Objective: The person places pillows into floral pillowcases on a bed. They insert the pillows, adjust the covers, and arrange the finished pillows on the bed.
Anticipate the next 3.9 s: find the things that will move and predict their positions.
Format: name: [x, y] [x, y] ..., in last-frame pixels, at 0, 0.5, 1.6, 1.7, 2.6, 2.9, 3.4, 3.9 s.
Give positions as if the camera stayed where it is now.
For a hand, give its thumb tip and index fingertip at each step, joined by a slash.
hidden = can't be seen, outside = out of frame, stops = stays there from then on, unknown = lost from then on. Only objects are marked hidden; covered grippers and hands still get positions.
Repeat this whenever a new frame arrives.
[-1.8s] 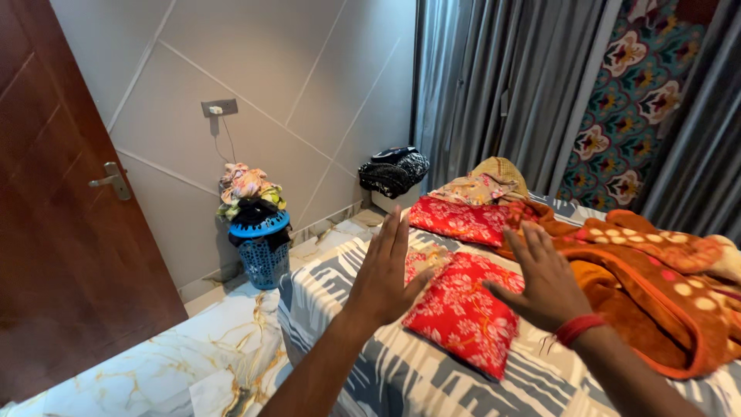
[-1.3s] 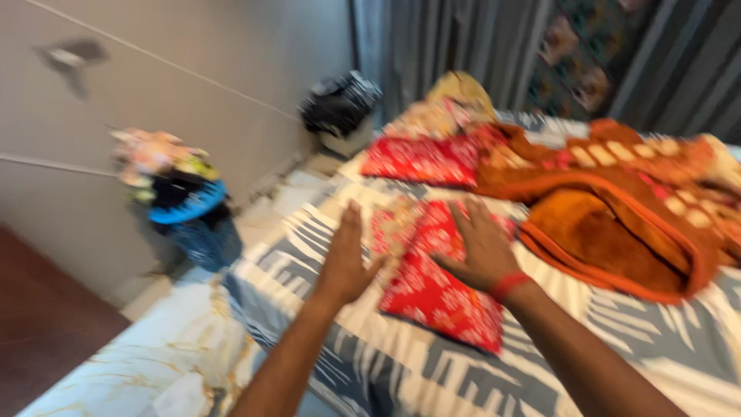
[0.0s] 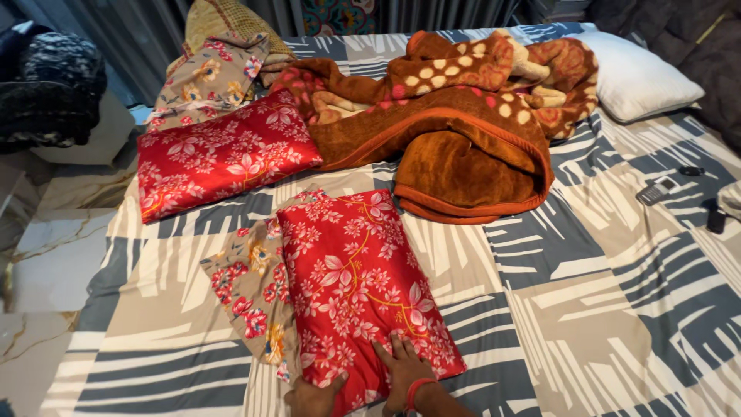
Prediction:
red floral pillow: [361, 292] [376, 272] [383, 311] [381, 312] [375, 311] [414, 295] [512, 328] [491, 349]
beige floral pillowcase: [255, 292] [255, 292] [255, 292] [255, 292] [270, 274] [203, 286] [310, 309] [301, 302]
left hand: [343, 380]/[300, 378] [368, 298]/[353, 291] [331, 401]/[306, 368] [306, 387]/[274, 381] [282, 330]/[283, 328] [88, 235]/[100, 233] [422, 339]/[412, 337] [324, 340]/[295, 315]
right hand: [391, 416]/[377, 338] [384, 319]/[390, 292] outside/[412, 326] outside/[412, 327] [413, 325]/[410, 301] [460, 299]/[460, 279] [538, 326]/[540, 305] outside/[481, 394]

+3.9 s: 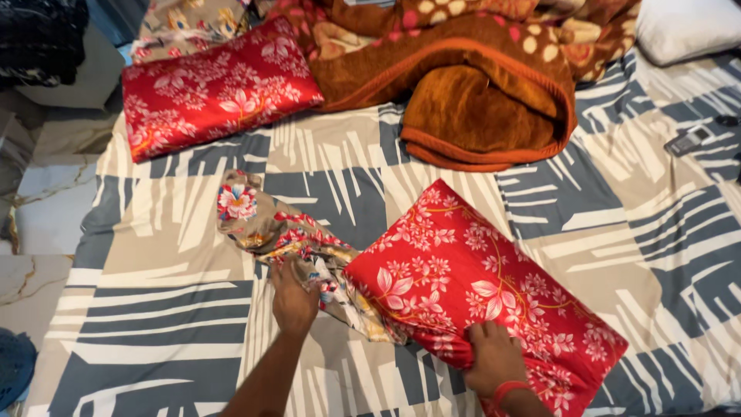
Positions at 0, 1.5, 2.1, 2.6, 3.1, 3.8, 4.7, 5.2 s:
red floral pillow: [484, 295] [507, 359] [491, 347] [513, 353] [533, 348] [519, 350] [415, 406] [446, 414]
beige floral pillowcase: [295, 246] [302, 274] [302, 274] [302, 274] [302, 274] [308, 268] [309, 257] [333, 241]
left hand: [318, 283]/[290, 257] [366, 375]/[344, 364] [412, 355]/[401, 354] [423, 325]/[416, 331] [450, 288]/[453, 297] [363, 315]/[364, 315] [330, 277]/[325, 273] [292, 305]/[288, 296]
right hand: [472, 369]/[471, 337] [452, 372]/[457, 346] [473, 316]/[481, 252] [460, 335]/[466, 272] [445, 353]/[451, 287] [456, 321]/[462, 304] [381, 403]/[383, 387] [384, 338]/[393, 324]

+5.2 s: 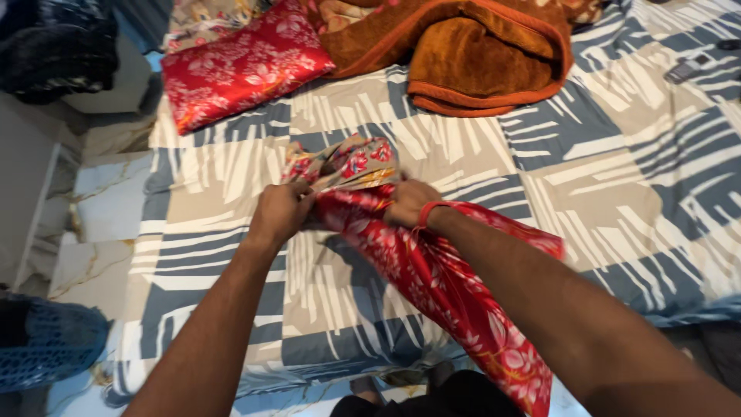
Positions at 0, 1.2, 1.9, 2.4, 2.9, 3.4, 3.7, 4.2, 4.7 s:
red floral pillow: [446, 278] [424, 224] [465, 202] [452, 189] [432, 223] [409, 240] [417, 242] [416, 243] [417, 253]
beige floral pillowcase: [345, 166] [393, 43] [454, 2] outside [409, 55] [386, 146] [390, 148] [387, 156] [394, 164]
left hand: [314, 196]/[311, 193] [342, 126]/[344, 114] [409, 182]/[381, 139] [485, 1]/outside [448, 128]/[464, 101] [344, 232]/[337, 211] [344, 228]/[332, 213] [345, 215]/[339, 209] [335, 247]/[331, 243]
right hand: [391, 223]/[399, 216] [392, 62]/[399, 42] outside [398, 2]/outside [384, 103]/[399, 60] [453, 212]/[460, 192] [472, 193]/[478, 176] [458, 179]/[461, 163] [472, 201]/[475, 202]

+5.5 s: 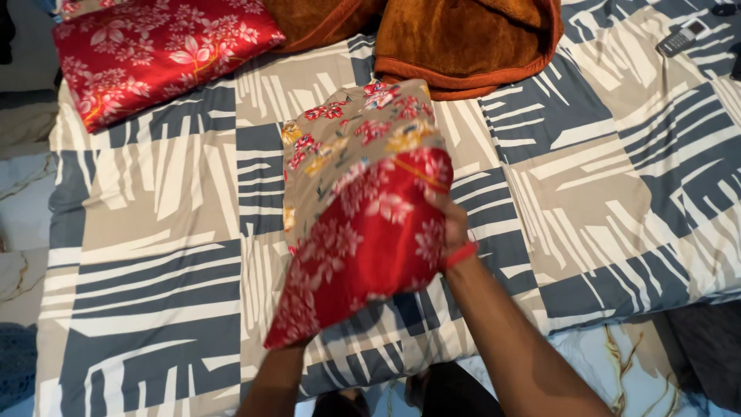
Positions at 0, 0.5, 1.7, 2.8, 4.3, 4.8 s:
red floral pillow: [368, 241] [383, 281] [369, 244] [320, 134] hidden hidden
beige floral pillowcase: [353, 139] [359, 166] [347, 154] [325, 180] [348, 181] [354, 189]
left hand: [321, 269]/[335, 259] [310, 313]/[316, 307] [275, 288]/[281, 281] [164, 185]/[183, 192] outside [136, 85]/[103, 24]
right hand: [426, 195]/[400, 180] [451, 244]/[449, 247] [425, 204]/[398, 201] [454, 126]/[442, 135] outside [529, 63]/outside

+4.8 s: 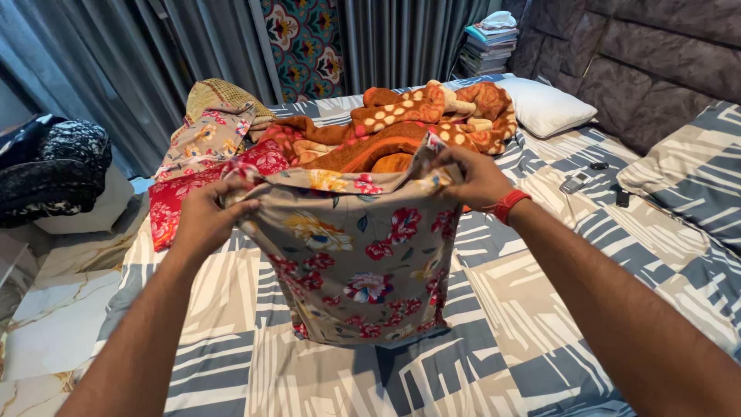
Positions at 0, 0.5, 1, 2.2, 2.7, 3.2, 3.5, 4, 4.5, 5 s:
beige floral pillowcase: [359, 253] [363, 262] [364, 270] [350, 285] [383, 289] [413, 284] [488, 273] [613, 253] [649, 230] [626, 260]
left hand: [256, 204]/[247, 180] [237, 196]/[250, 191] [263, 214]/[274, 221] [285, 227]/[243, 213] [386, 287]/[374, 254] [474, 254]/[463, 221] [583, 227]/[562, 189] [680, 187]/[680, 174] [703, 156]/[695, 152] [658, 182]/[643, 179]
right hand: [436, 189]/[433, 166] [457, 191]/[446, 187] [461, 195]/[454, 203] [439, 245]/[441, 242] [464, 273]/[468, 265] [502, 360]/[544, 297] [610, 371]/[623, 342] outside outside outside

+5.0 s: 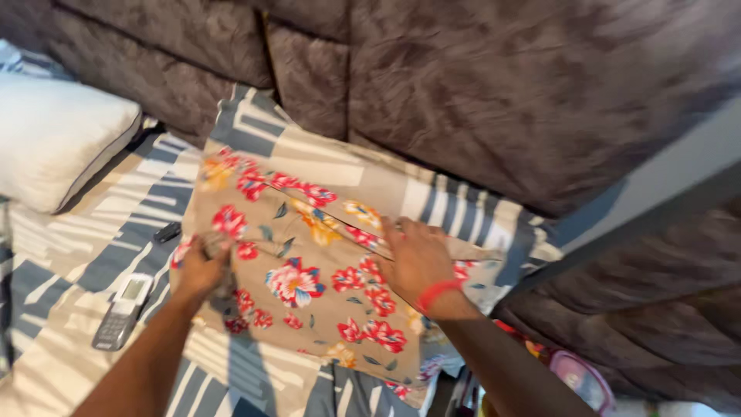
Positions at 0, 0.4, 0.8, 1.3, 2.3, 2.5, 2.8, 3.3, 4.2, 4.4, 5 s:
beige floral pillowcase: [318, 266] [330, 282] [343, 267] [395, 231] [414, 230] stops
white and grey remote: [123, 312] [123, 312] [123, 312] [123, 312] [179, 278] [182, 274] [188, 277] [200, 313] [502, 349] [562, 393] [520, 391]
black remote: [217, 276] [217, 276] [217, 276] [217, 276] [217, 276] [217, 275] [217, 272] [241, 282] [622, 393] outside outside
left hand: [230, 241]/[220, 234] [241, 223]/[227, 228] [248, 217]/[228, 217] [200, 299]/[183, 286] [198, 296]/[165, 296] [201, 294]/[168, 294] [206, 293]/[181, 299] [221, 322]/[225, 333] [480, 347]/[484, 329] [541, 397]/[537, 372] [508, 395]/[507, 391]
right hand: [373, 260]/[387, 217] [390, 236]/[414, 241] [391, 224]/[413, 231] [291, 274]/[290, 252] [230, 303]/[231, 272] [225, 286]/[229, 261] [237, 292]/[236, 289] [255, 302]/[255, 289] [604, 380]/[589, 359] outside outside

